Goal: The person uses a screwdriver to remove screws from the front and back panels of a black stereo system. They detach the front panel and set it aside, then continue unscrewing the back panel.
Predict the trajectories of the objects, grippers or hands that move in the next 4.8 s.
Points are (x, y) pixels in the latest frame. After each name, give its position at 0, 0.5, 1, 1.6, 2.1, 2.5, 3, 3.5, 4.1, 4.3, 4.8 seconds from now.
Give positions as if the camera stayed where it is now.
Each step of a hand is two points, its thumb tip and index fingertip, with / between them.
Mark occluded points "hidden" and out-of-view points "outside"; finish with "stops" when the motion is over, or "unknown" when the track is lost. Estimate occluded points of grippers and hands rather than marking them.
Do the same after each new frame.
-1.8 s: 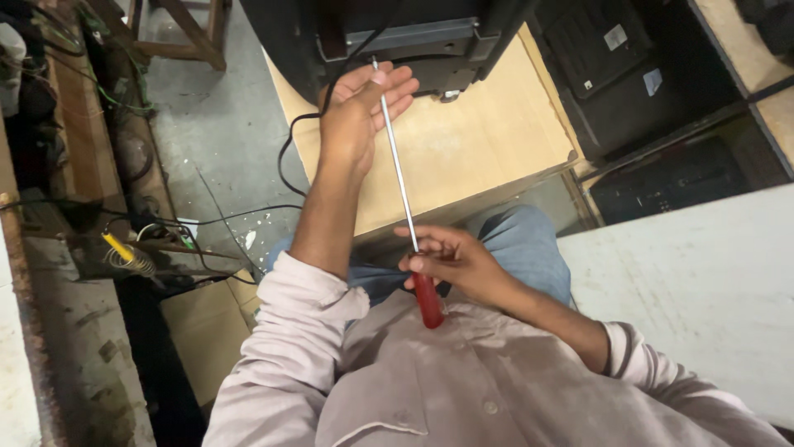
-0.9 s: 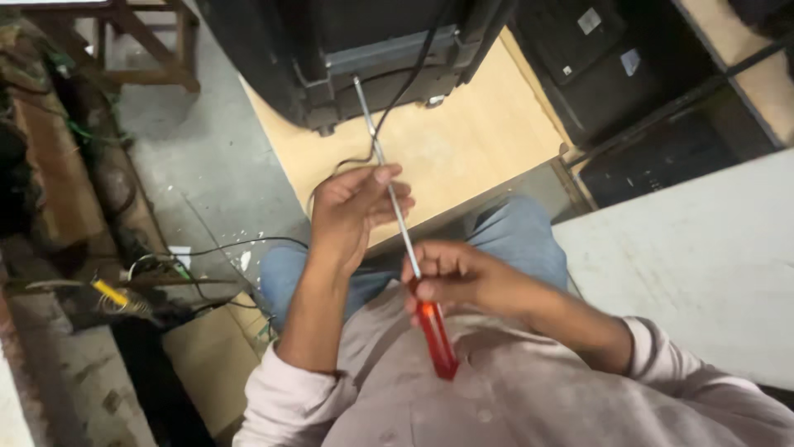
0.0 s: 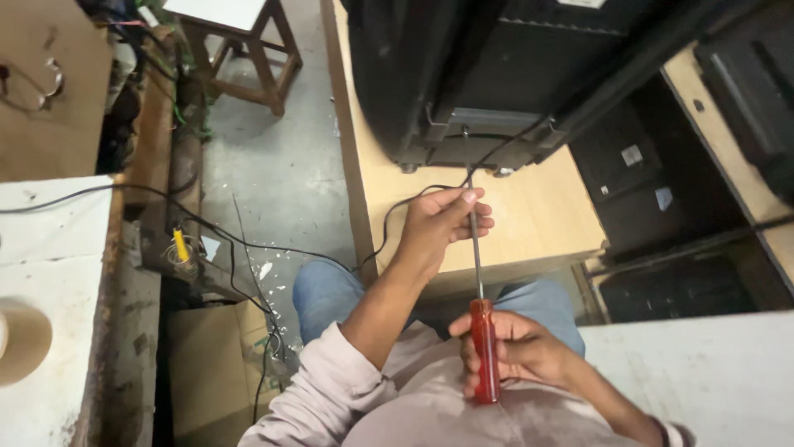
long screwdriver with red handle: (478, 271) (477, 263) (465, 249) (468, 264) (464, 264) (458, 264) (460, 269) (472, 266) (457, 270) (460, 272) (464, 270)
left hand: (469, 195)/(482, 195) (468, 185)/(482, 184) (463, 163)/(478, 162) (459, 165)/(477, 166) (461, 157)/(478, 157) (458, 150)/(476, 151) (455, 159)/(468, 154) (455, 152)/(469, 150) (448, 189)/(464, 186) (452, 190)/(470, 189) (450, 184)/(469, 183)
right hand: (495, 345)/(456, 328) (507, 348)/(518, 303) (456, 396)/(467, 348) (450, 416)/(464, 386) (450, 406)/(457, 375) (449, 414)/(459, 375) (450, 423)/(462, 389) (460, 427)/(474, 395) (449, 429)/(456, 392) (440, 423)/(460, 389) (475, 397)/(470, 395)

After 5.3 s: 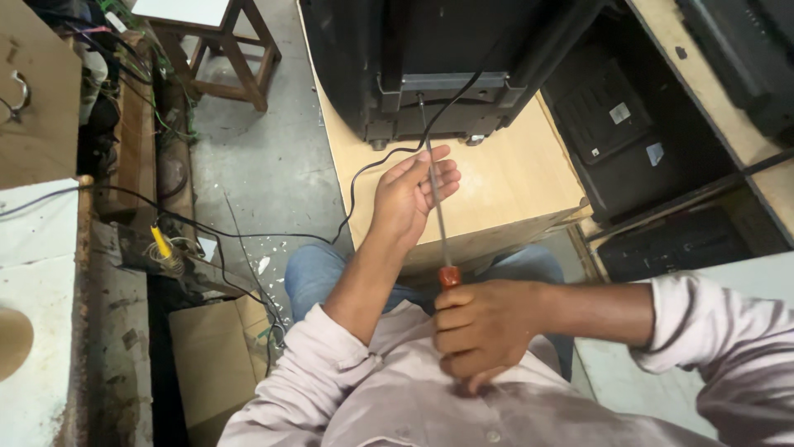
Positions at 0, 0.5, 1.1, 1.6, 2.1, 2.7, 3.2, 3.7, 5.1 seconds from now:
long screwdriver with red handle: (444, 241) (448, 239) (443, 240) (444, 243) (441, 239) (430, 247) (428, 253) (432, 253) (534, 222)
left hand: (424, 153)/(447, 151) (426, 146)/(448, 145) (426, 162)/(441, 177) (432, 169)/(441, 175) (433, 169)/(442, 175) (426, 175)/(431, 187) (418, 183)/(432, 190) (394, 163)/(405, 168) (93, 307)/(97, 312)
right hand: (460, 396)/(451, 364) (456, 411)/(455, 353) (448, 349)/(434, 276) (459, 325)/(427, 308) (448, 325)/(420, 299) (453, 323)/(414, 296) (458, 316)/(411, 286) (446, 263)/(415, 255) (535, 223)/(527, 234)

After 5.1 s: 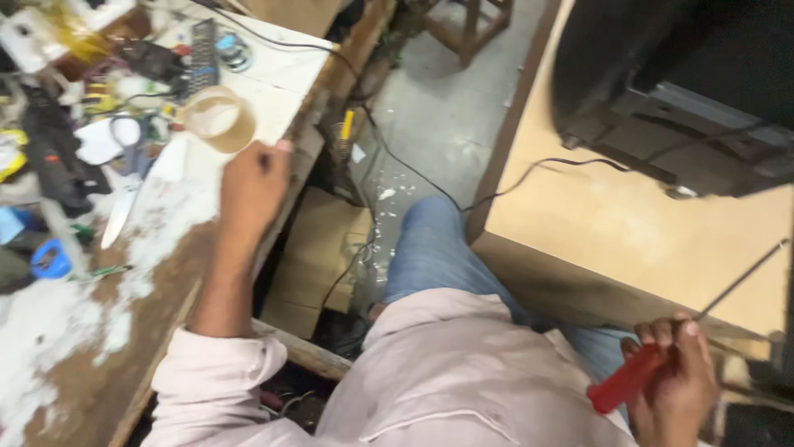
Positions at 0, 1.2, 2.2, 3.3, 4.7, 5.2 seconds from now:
long screwdriver with red handle: (692, 323) (646, 305) (624, 254) (706, 340) outside outside
left hand: (286, 147)/(284, 153) (252, 151)/(249, 145) (645, 149)/(649, 146) (651, 94)/(616, 78) outside unknown
right hand: (693, 324)/(673, 329) (606, 350)/(666, 308) (591, 330)/(619, 274) (643, 393)/(711, 363) outside outside

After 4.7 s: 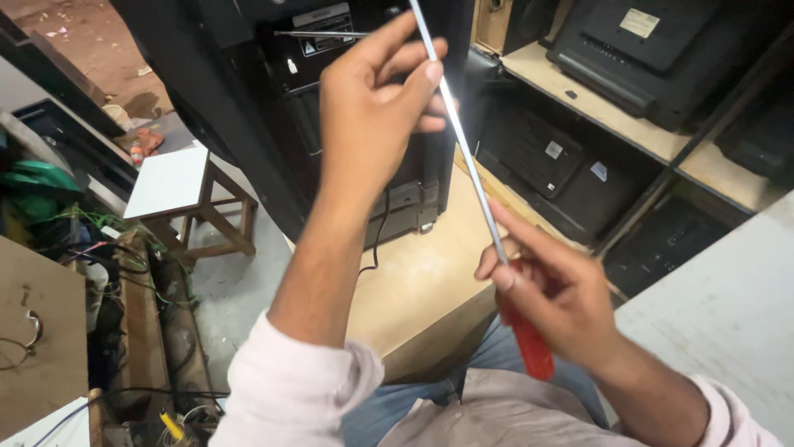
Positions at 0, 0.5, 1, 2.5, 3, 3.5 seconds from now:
long screwdriver with red handle: (478, 186) (504, 183) (539, 178) (600, 116) (615, 106) (682, 103)
right hand: (501, 273)/(494, 208) (518, 246)/(514, 178) (593, 209)/(527, 166) unknown

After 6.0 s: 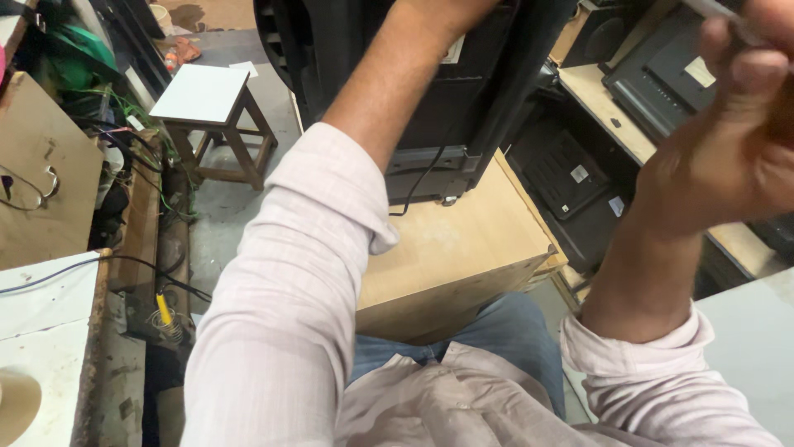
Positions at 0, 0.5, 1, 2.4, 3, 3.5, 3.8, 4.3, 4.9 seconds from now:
long screwdriver with red handle: (738, 25) (753, 57) (663, 99) (505, 138) (509, 92) (528, 114) (449, 146) (436, 119) (498, 111)
right hand: (755, 60)/(748, 27) (791, 146)/(772, 95) (636, 84)/(665, 55) (474, 162)/(497, 126) (550, 382)/(554, 348) (510, 316)/(538, 356) (461, 402)/(481, 377) (472, 349)/(460, 325) (602, 335)/(540, 330)

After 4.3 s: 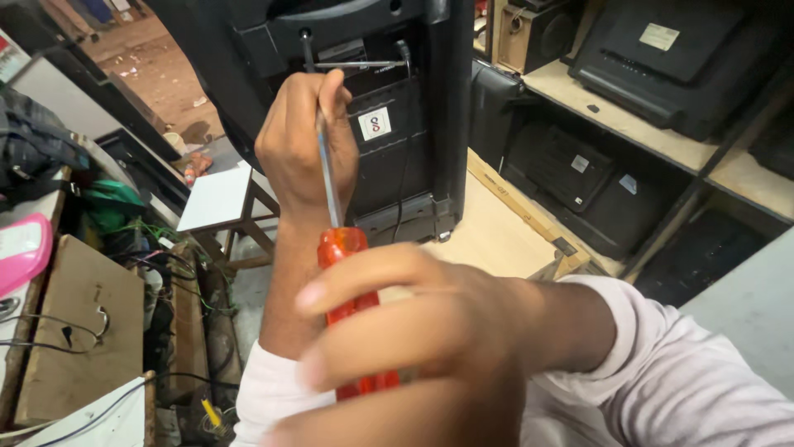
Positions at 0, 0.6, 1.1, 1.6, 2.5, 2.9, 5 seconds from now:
long screwdriver with red handle: (336, 221) (362, 216) (376, 218) (382, 200) (404, 213) (410, 224) hidden
left hand: (341, 76)/(335, 98) (362, 123)/(347, 103) (375, 155)/(364, 137) (377, 146)/(356, 98) (375, 116)/(361, 86) (392, 135)/(375, 79) unknown
right hand: (395, 431)/(385, 408) (436, 422)/(401, 421) (412, 384)/(391, 352) (366, 203)/(388, 170) (364, 214)/(367, 174) (396, 233)/(390, 174) unknown

